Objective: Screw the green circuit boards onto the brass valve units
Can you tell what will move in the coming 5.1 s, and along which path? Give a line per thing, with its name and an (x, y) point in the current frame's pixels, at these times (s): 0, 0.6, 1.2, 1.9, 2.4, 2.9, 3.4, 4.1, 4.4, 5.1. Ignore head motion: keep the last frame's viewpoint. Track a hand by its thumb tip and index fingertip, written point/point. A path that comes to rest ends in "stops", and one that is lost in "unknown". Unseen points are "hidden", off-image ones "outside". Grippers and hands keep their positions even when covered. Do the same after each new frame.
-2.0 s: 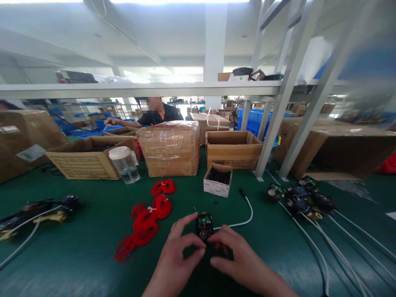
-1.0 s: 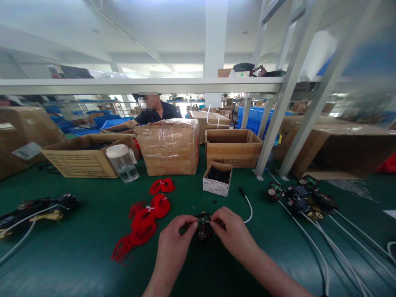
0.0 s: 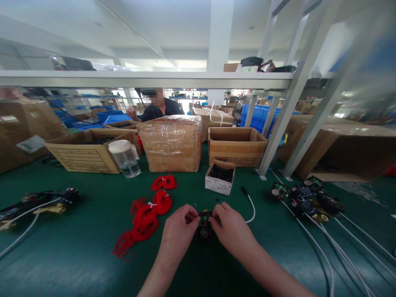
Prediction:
left hand: (196, 218)/(198, 219) (197, 215)/(198, 216) (198, 215)/(199, 216) (196, 221)/(199, 215) (196, 218)/(199, 217) (194, 226)/(199, 216) (195, 224)/(200, 216) (194, 232)/(199, 215) (195, 222)/(199, 214) (195, 220)/(200, 216)
right hand: (214, 219)/(215, 222) (212, 212)/(210, 214) (210, 213)/(209, 214) (215, 213)/(209, 214) (208, 216)/(207, 215) (205, 217)/(203, 216) (206, 215)/(204, 214) stops

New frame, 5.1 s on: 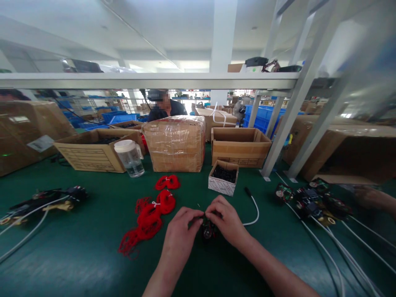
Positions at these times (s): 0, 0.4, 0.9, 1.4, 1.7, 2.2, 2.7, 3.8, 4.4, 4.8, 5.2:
left hand: (199, 220)/(203, 216) (193, 220)/(202, 221) (190, 219)/(196, 217) (199, 220)/(202, 215) (199, 219)/(201, 216) (199, 216)/(202, 215) (200, 216)/(201, 218) (200, 216)/(202, 220) (200, 217)/(202, 220) (200, 218)/(201, 219) (198, 229)/(201, 217)
right hand: (208, 213)/(207, 216) (208, 213)/(207, 216) (207, 213)/(207, 216) (208, 215)/(207, 217) (208, 214)/(207, 216) (208, 215)/(208, 216) (210, 212)/(207, 215) (212, 213)/(209, 215) (217, 216)/(210, 214) (219, 221)/(209, 214) (223, 233)/(211, 212)

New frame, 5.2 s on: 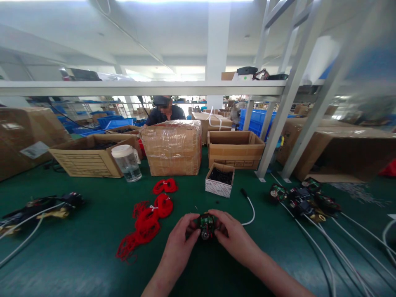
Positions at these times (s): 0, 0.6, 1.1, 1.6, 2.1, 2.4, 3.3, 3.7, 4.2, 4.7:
small black fastener: hidden hidden hidden hidden hidden hidden hidden (221, 177) (220, 225) (210, 224)
left hand: (196, 231)/(199, 219) (200, 239)/(199, 219) (202, 240)/(200, 218) (204, 239)/(200, 217) (198, 249)/(200, 218) (199, 250)/(197, 217) (199, 247)/(197, 216) (199, 249)/(197, 217) (199, 246)/(197, 217) (201, 239)/(202, 214)
right hand: (220, 234)/(208, 213) (218, 237)/(208, 214) (218, 238)/(207, 215) (216, 240)/(208, 215) (219, 237)/(211, 211) (227, 182)/(223, 183) (214, 178)/(216, 176) (223, 176)/(218, 175) (219, 227)/(220, 221) (216, 233)/(212, 229)

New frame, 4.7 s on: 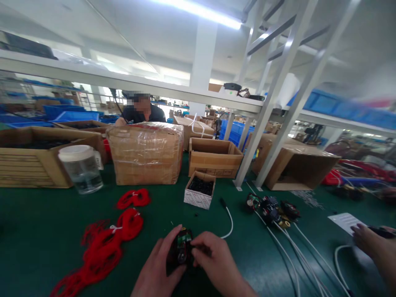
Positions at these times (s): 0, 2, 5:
black valve unit with green circuit board and white cable: (183, 248) (227, 229) (256, 214)
left hand: (177, 264)/(180, 231) (225, 241)/(223, 216) (165, 243)/(154, 237)
right hand: (196, 254)/(191, 250) (279, 243)/(270, 241) unknown

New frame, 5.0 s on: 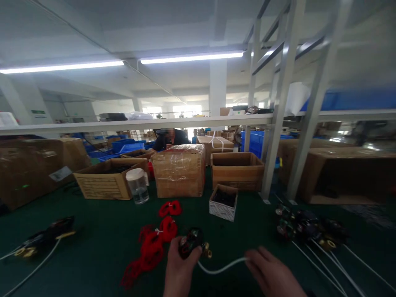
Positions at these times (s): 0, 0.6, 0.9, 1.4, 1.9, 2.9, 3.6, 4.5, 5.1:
black valve unit with green circuit board and white cable: (192, 243) (220, 267) (222, 268) (228, 269) (225, 265) stops
thin red rubber ring: hidden hidden hidden hidden hidden hidden hidden (200, 240) (174, 219)
left hand: (194, 244)/(186, 239) (224, 289)/(211, 245) (223, 289)/(218, 247) (231, 282)/(222, 250) (228, 287)/(218, 246) (153, 253)/(159, 254) (153, 251)/(159, 252) (202, 237)/(199, 238) (169, 221)/(167, 221)

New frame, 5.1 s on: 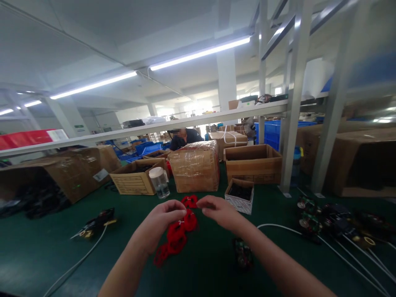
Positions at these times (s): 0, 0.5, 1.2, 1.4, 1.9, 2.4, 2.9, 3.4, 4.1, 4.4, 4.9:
thin red rubber ring: (192, 209) (209, 225) (226, 223) (228, 224) (233, 232) (242, 250) (246, 267) (242, 250) (240, 240) stops
left hand: (187, 210)/(185, 210) (211, 223)/(206, 223) (216, 212)/(232, 226) (219, 214)/(236, 229) (236, 233)/(235, 235) (241, 251)/(242, 254) (243, 268)/(244, 273) (237, 250)/(238, 253) (235, 240)/(236, 243) stops
right hand: (203, 214)/(196, 208) (214, 222)/(209, 226) (231, 224)/(229, 226) (234, 223)/(229, 225) (238, 228)/(230, 231) (249, 253)/(243, 249) (260, 278)/(253, 273) (251, 248)/(250, 251) (248, 240)/(245, 243) (247, 239)/(244, 241) (247, 237)/(244, 241)

